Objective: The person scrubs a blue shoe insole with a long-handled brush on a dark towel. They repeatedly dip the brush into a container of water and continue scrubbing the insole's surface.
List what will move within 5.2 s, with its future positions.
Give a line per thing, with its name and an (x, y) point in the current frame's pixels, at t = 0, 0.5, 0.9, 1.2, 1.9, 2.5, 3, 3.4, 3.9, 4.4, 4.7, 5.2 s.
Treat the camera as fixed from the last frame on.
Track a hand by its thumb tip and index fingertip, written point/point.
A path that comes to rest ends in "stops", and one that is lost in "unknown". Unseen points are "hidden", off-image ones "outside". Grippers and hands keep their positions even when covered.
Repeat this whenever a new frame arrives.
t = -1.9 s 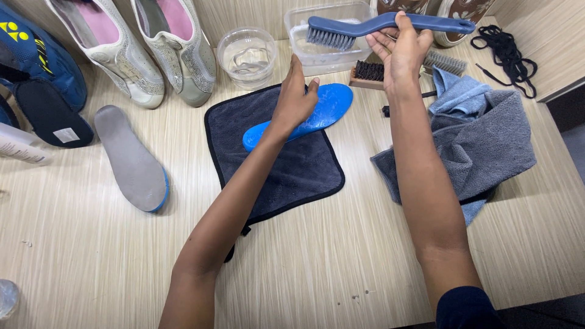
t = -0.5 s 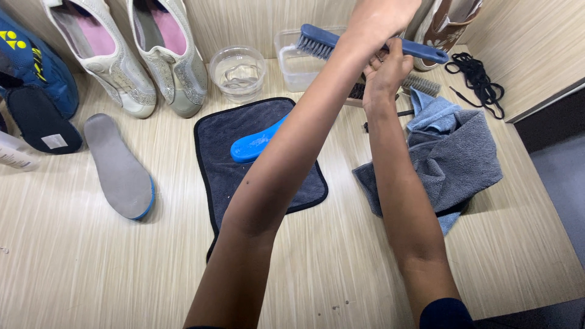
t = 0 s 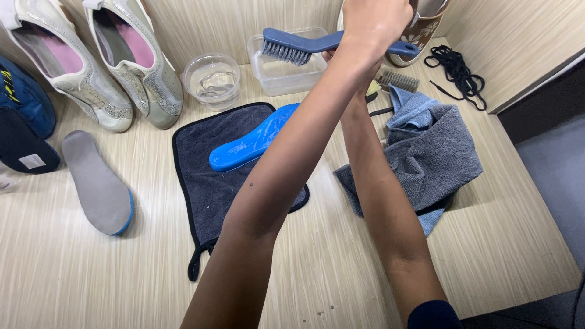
long-handled blue brush: (335, 41) (340, 38) (336, 39) (309, 75) (293, 114) (294, 116) (290, 121) (281, 109) (270, 104) (275, 104) (289, 107) (315, 117)
blue shoe insole: (259, 142) (259, 142) (259, 142) (266, 131) (270, 144) (271, 132) (270, 130) (275, 140) (269, 140) (277, 144) (270, 136) (277, 126)
right hand: (362, 29)/(361, 33) (355, 34)/(358, 40) (353, 34)/(358, 40) (316, 68)/(331, 62) (298, 110)/(308, 96) (300, 110)/(307, 103) (300, 115)/(306, 101) (283, 110)/(289, 97) (244, 126)/(256, 105) (254, 126)/(264, 113) (265, 130)/(277, 117) (283, 128)/(300, 120)

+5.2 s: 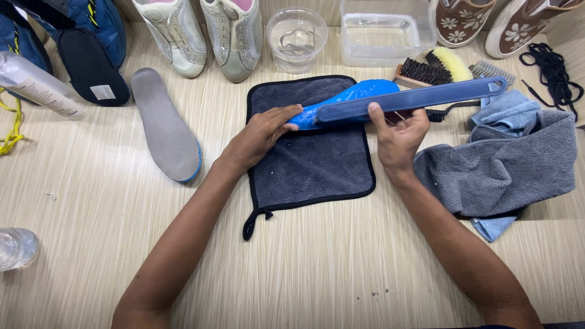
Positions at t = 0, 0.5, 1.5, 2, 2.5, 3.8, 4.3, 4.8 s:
long-handled blue brush: (409, 100) (413, 100) (386, 82) (396, 84) (392, 86) (392, 93) (398, 95) (403, 95)
blue shoe insole: (342, 101) (341, 98) (344, 125) (348, 120) (342, 120) (350, 129) (347, 127) (331, 115)
left hand: (298, 125)/(305, 108) (295, 119)/(300, 102) (292, 111)/(308, 103) (322, 138)/(324, 105) (325, 140)/(330, 111) (321, 143)/(328, 118) (314, 138)/(328, 118) (311, 137)/(309, 123)
right hand: (369, 105)/(389, 100) (385, 98)/(403, 99) (359, 97)/(384, 81) (368, 92)/(400, 77) (355, 108)/(383, 85) (364, 105)/(387, 93) (378, 100)/(397, 93) (378, 99)/(402, 94)

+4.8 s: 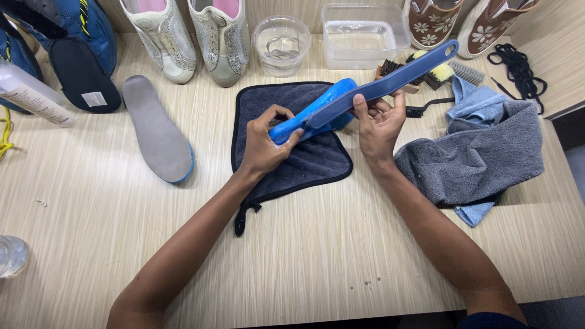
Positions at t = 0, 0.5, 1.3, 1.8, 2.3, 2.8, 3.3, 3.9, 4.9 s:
long-handled blue brush: (380, 88) (397, 89) (383, 85) (398, 83) (413, 84) (397, 84) (376, 81) (379, 74) (391, 64)
blue shoe insole: (315, 110) (292, 110) (303, 122) (301, 116) (305, 109) (304, 112) (302, 111) (304, 116) (309, 111)
left hand: (298, 132)/(295, 118) (275, 117)/(260, 84) (287, 138)/(289, 106) (283, 133)/(285, 106) (304, 148)/(305, 109) (323, 145)/(328, 117) (294, 133)/(287, 110) (296, 135)/(288, 112) (310, 134)/(300, 103)
right hand: (358, 93)/(380, 87) (371, 89)/(395, 79) (357, 91)/(377, 80) (365, 91)/(384, 81) (395, 81)/(415, 73) (380, 84)/(397, 74) (350, 94)/(372, 85) (357, 83)/(376, 72) (369, 70)/(385, 66)

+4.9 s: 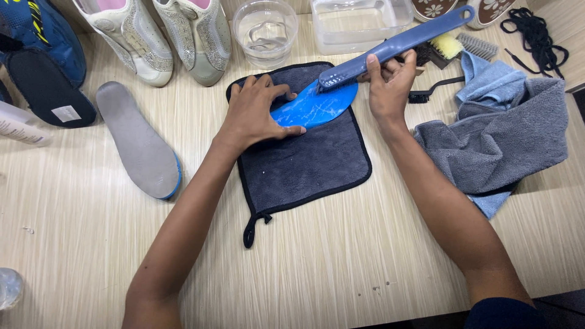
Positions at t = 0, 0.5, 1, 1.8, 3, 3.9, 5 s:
long-handled blue brush: (393, 48) (401, 53) (390, 56) (404, 59) (402, 59) (408, 55) (391, 59)
right hand: (368, 57)/(386, 51) (381, 62)/(395, 54) (370, 70)/(385, 56) (369, 72)/(390, 62) (366, 73)/(378, 67) (369, 68)/(379, 63) (359, 71)/(370, 64)

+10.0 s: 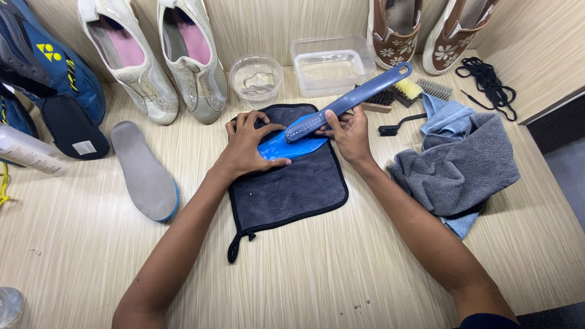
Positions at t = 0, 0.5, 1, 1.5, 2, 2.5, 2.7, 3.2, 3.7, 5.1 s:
long-handled blue brush: (349, 101) (367, 98) (358, 98) (357, 99) (356, 98) (358, 96) (360, 94) (356, 98) (355, 97) (360, 100)
right hand: (326, 112)/(336, 103) (341, 105)/(352, 100) (336, 107)/(347, 99) (333, 109)/(343, 100) (333, 109)/(343, 101) (334, 105)/(345, 98) (336, 105)/(346, 99) (333, 107)/(343, 99) (331, 109)/(340, 103) (334, 109)/(342, 108)

